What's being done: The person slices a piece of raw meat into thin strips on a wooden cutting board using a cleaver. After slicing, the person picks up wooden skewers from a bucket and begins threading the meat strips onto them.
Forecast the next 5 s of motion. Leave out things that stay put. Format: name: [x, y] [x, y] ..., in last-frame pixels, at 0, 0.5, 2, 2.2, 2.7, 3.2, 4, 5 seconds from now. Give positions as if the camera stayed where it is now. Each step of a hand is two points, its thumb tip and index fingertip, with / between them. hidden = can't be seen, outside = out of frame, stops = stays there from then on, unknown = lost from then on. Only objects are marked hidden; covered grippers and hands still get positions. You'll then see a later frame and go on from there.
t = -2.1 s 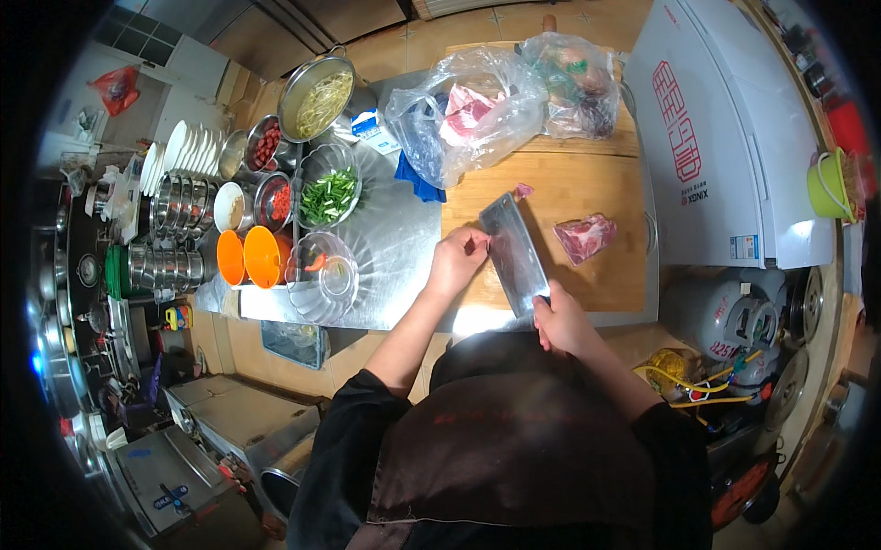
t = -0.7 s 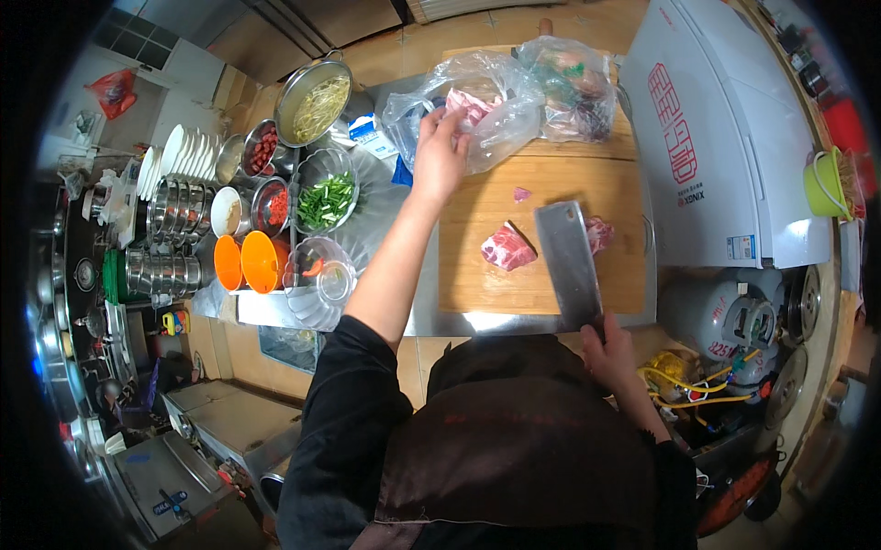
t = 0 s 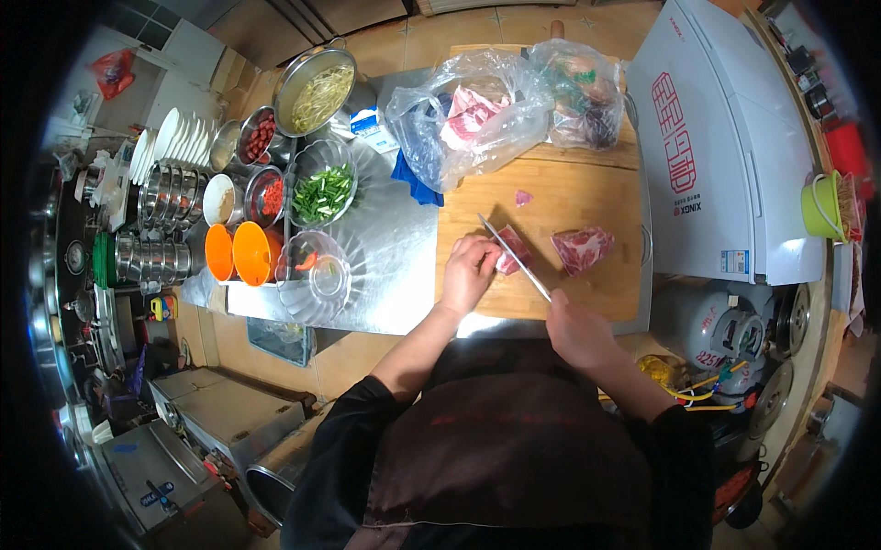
steel cleaver: [515, 257] [522, 267] [518, 277] [514, 278] [548, 280] [568, 284] [576, 272] [552, 260]
large raw meat chunk: [582, 249] [582, 249] [498, 108] [482, 89] [497, 83] stops
oblong raw meat piece: hidden hidden [531, 255] [531, 255] [547, 251] [560, 207] stops
left hand: [496, 257]/[494, 251] [497, 257]/[493, 252] [475, 108]/[484, 89] [466, 77]/[464, 71] [520, 150]/[519, 138] [548, 208]/[559, 186] [502, 272]/[509, 246] [513, 261]/[513, 253]
right hand: [556, 312]/[557, 310] [548, 308]/[554, 306] [557, 324]/[553, 293] [556, 334]/[551, 299] [587, 329]/[566, 305] [601, 348]/[593, 317] [583, 337]/[587, 304] [575, 321]/[580, 306]

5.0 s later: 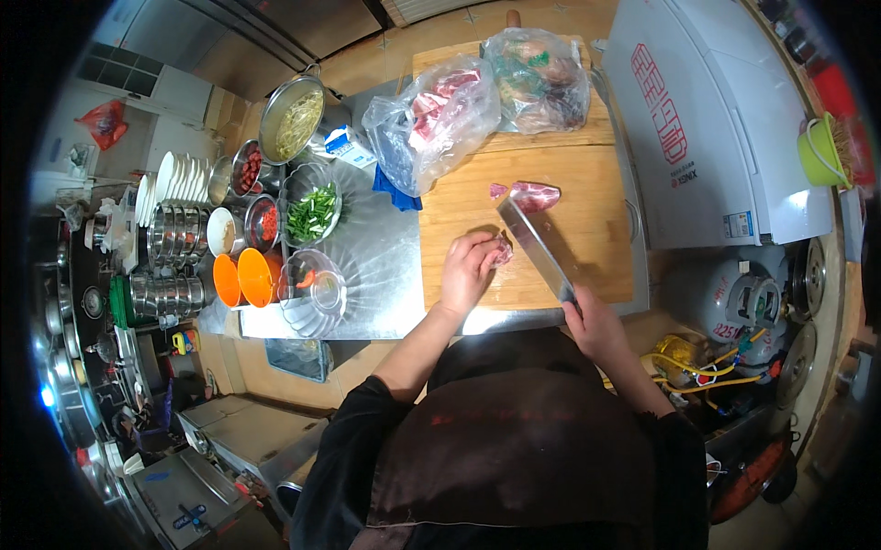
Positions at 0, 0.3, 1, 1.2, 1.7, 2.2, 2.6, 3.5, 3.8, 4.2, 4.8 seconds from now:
steel cleaver: [534, 247] [527, 261] [504, 241] [498, 241] [520, 257] [495, 236] [529, 257] [522, 259] [483, 236] [496, 252] [515, 264]
right hand: [565, 306]/[569, 291] [565, 319]/[569, 302] [534, 291]/[541, 283] [532, 291]/[539, 283] [550, 303]/[556, 294] [526, 288]/[533, 282] [564, 315]/[569, 307] [559, 313]/[566, 305] [524, 288]/[529, 280] [530, 295]/[534, 293] [551, 308]/[556, 302]

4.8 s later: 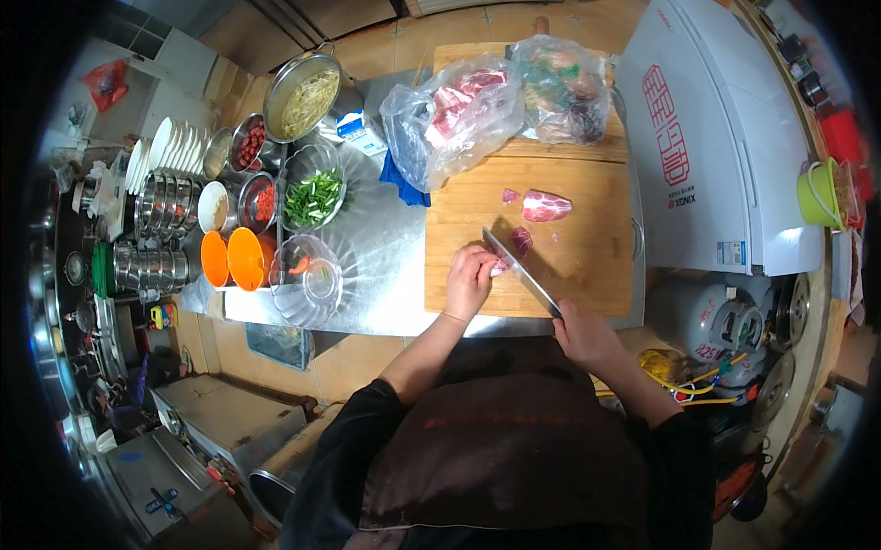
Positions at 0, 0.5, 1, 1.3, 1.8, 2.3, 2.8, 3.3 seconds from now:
steel cleaver: [520, 271] [505, 260] [516, 268] [485, 240] [490, 245] [497, 257] [479, 242] [514, 272]
right hand: [553, 318]/[558, 311] [531, 306]/[537, 295] [557, 323]/[563, 317] [527, 298]/[531, 292] [522, 292]/[526, 288] [530, 303]/[534, 297] [516, 289]/[517, 281] [556, 320]/[560, 311]

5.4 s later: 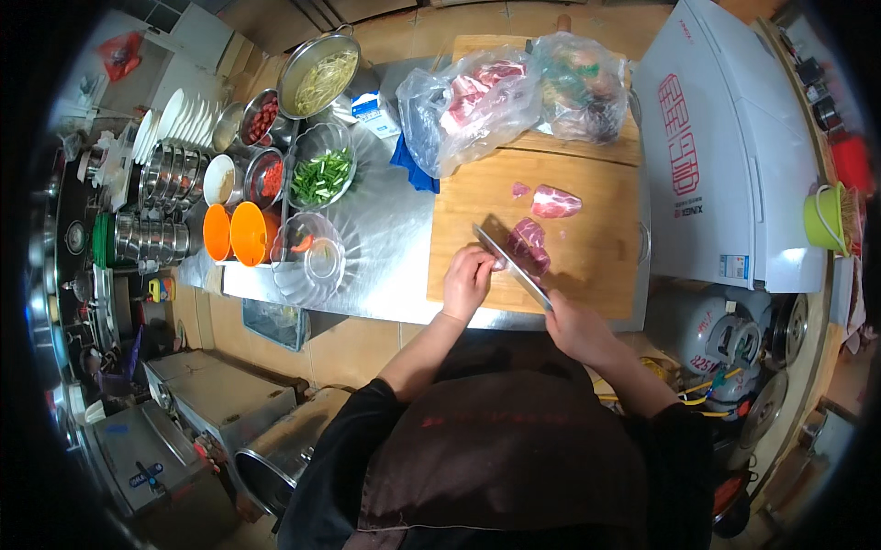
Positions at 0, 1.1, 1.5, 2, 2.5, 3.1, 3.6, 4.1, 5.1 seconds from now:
steel cleaver: [511, 265] [480, 237] [511, 263] [475, 232] [507, 274] [498, 274] [546, 242] [530, 244] [492, 232]
oblong raw meat piece: [556, 202] [556, 202] [556, 202] [556, 202] [556, 202] [535, 183] [477, 255] [494, 245] [488, 243]
pile of raw meat slices: [529, 245] [529, 245] [529, 245] [529, 245] [529, 245] [529, 245] [563, 229] [552, 225] [552, 225]
left hand: [492, 263]/[489, 260] [490, 265]/[490, 264] [489, 267]/[490, 265] [491, 268]/[492, 267] [523, 178]/[526, 162] [541, 176]/[524, 159] [474, 268]/[460, 250] [501, 258]/[503, 250] [497, 256]/[499, 248]
right hand: [548, 311]/[551, 304] [519, 282]/[522, 273] [550, 305]/[555, 298] [514, 278]/[518, 271] [551, 309]/[553, 302] [534, 309]/[533, 302] [562, 295]/[567, 288] [555, 304]/[561, 289] [532, 280]/[535, 277]

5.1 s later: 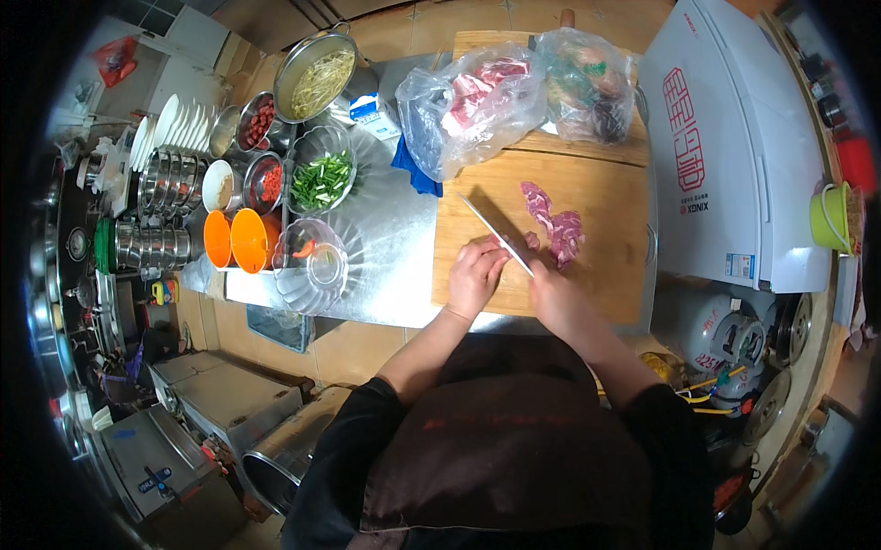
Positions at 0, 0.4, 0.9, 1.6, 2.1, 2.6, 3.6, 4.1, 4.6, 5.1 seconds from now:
steel cleaver: [497, 236] [520, 257] [526, 249] [510, 249] [516, 251] [478, 225] [475, 223] [470, 219] [516, 251] [487, 234]
left hand: [502, 260]/[504, 253] [501, 259]/[502, 254] [499, 259]/[500, 255] [500, 258]/[499, 254] [497, 262]/[497, 257] [485, 258]/[484, 257] [482, 257]/[480, 256] [484, 257]/[482, 254] [495, 263]/[494, 258] [493, 264]/[491, 260]
right hand: [537, 285]/[540, 281] [549, 298]/[548, 292] [562, 300]/[566, 294] [539, 292]/[542, 288] [553, 305]/[556, 299] [517, 277]/[517, 273] [510, 271]/[509, 264] [502, 264]/[502, 259] [548, 304]/[552, 297] [526, 287]/[532, 284]

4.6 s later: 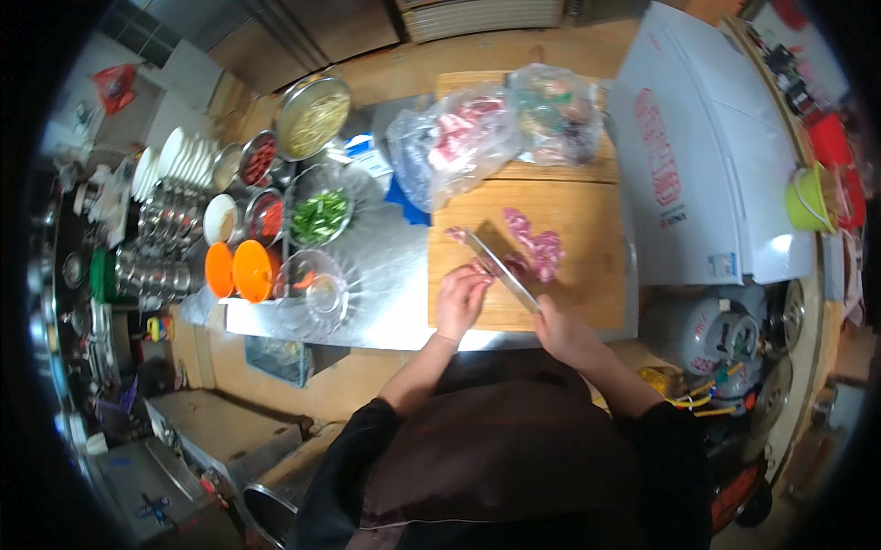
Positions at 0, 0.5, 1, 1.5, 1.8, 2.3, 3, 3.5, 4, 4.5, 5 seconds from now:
steel cleaver: [502, 271] [475, 258] [471, 264] [497, 259] [496, 250] [513, 274] [516, 273] [509, 267] [518, 283] [495, 269] [514, 283]
oblong raw meat piece: [480, 271] [476, 277] [476, 280] [475, 279] [450, 282] [492, 267] [494, 271] [492, 272] stops
left hand: [484, 285]/[483, 280] [483, 286]/[481, 282] [483, 286]/[481, 283] [474, 287]/[472, 277] [453, 288]/[448, 276] [495, 281]/[498, 274] [496, 281]/[497, 277] [495, 282]/[493, 279] stops
right hand: [536, 317]/[540, 311] [515, 303]/[520, 300] [511, 307]/[513, 303] [530, 303]/[536, 299] [519, 287]/[526, 281] [552, 314]/[558, 308] [549, 308]/[551, 304] [539, 307]/[544, 305] [560, 325]/[564, 321] [527, 307]/[530, 304] [549, 325]/[554, 320]

